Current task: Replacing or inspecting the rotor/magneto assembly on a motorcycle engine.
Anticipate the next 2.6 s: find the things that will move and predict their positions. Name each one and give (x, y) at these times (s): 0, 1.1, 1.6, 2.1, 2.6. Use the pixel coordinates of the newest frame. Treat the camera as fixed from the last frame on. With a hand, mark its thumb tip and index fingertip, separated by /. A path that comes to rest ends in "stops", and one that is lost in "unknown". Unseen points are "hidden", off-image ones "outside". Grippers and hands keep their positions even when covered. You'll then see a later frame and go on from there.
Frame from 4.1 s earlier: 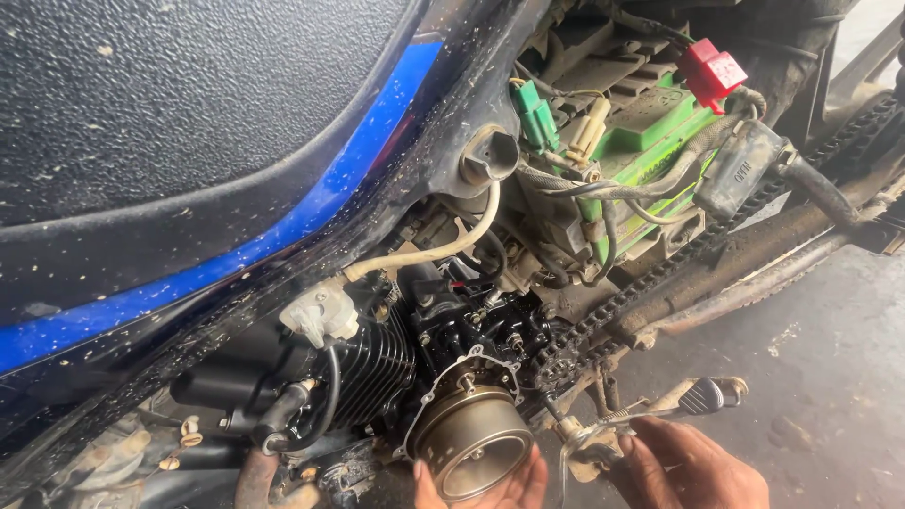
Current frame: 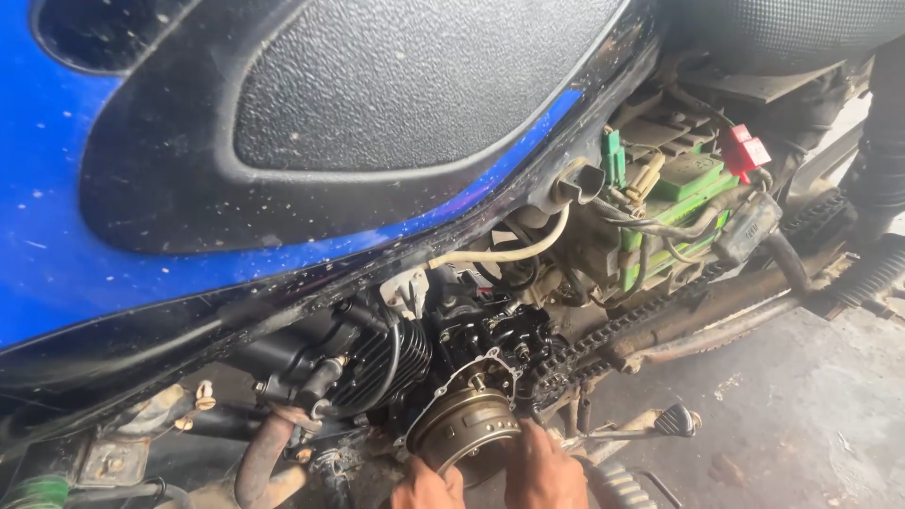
left hand: (443, 461)/(426, 465) (451, 461)/(422, 453) (407, 432)/(388, 425) unknown
right hand: (508, 448)/(522, 415) (510, 441)/(516, 431) (519, 436)/(519, 418) (489, 423)/(483, 407) (397, 422)/(380, 418)

